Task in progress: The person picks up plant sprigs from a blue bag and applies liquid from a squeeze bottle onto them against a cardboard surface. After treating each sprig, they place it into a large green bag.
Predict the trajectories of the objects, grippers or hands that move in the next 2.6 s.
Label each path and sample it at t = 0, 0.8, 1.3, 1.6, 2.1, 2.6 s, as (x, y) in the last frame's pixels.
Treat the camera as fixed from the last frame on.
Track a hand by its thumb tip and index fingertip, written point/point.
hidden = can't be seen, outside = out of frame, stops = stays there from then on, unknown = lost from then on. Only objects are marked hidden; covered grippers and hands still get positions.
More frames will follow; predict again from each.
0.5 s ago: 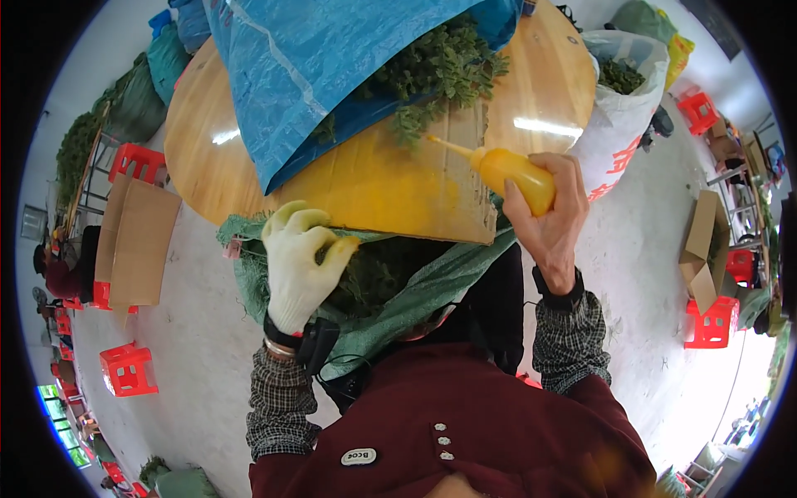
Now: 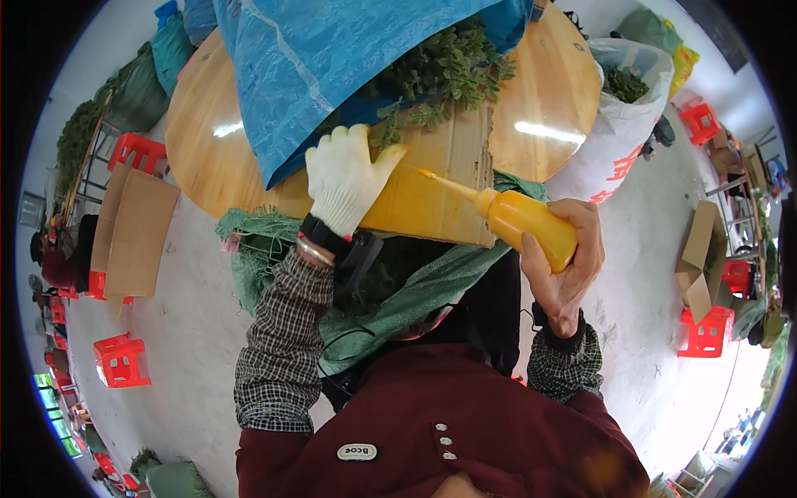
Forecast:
yellow squeeze bottle: (526, 225) (495, 251) (504, 255) (476, 231) (491, 238) (499, 257)
small green plant sprig: (386, 128) (379, 195) stops
left hand: (383, 151)/(362, 141) (348, 196)/(351, 177) (377, 201)/(351, 177) (376, 203)/(353, 180) stops
right hand: (525, 237)/(551, 210) (493, 266)/(516, 237) (498, 268)/(523, 238) (478, 245)/(493, 210) (490, 250)/(505, 218) (499, 271)/(515, 241)

